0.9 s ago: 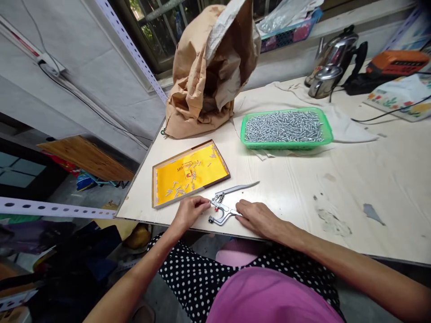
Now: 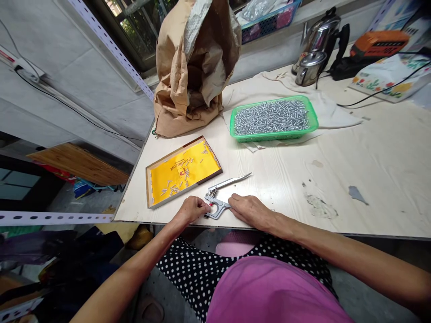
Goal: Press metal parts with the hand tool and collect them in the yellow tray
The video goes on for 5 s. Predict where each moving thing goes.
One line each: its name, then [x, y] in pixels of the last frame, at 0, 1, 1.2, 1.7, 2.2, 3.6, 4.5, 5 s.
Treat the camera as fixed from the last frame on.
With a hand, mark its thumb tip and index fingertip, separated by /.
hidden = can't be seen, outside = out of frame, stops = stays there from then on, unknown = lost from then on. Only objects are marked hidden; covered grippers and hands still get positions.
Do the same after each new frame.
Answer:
silver hand press pliers: [221, 201] [223, 202] [224, 202] [239, 201] [239, 202] [219, 200] [220, 203] [221, 203]
left hand: [212, 208]/[207, 213] [212, 210]/[205, 217] [214, 207]/[212, 206] [240, 211]/[242, 190] [245, 206]/[239, 205] [252, 232]/[250, 220] [170, 183]/[174, 186] [166, 182]/[168, 183]
right hand: [234, 207]/[232, 209] [236, 207]/[230, 190] [236, 206]/[230, 193] [246, 213]/[244, 193] [245, 205]/[247, 204] [202, 211]/[206, 211] [238, 186]/[237, 187] [238, 214]/[237, 213]

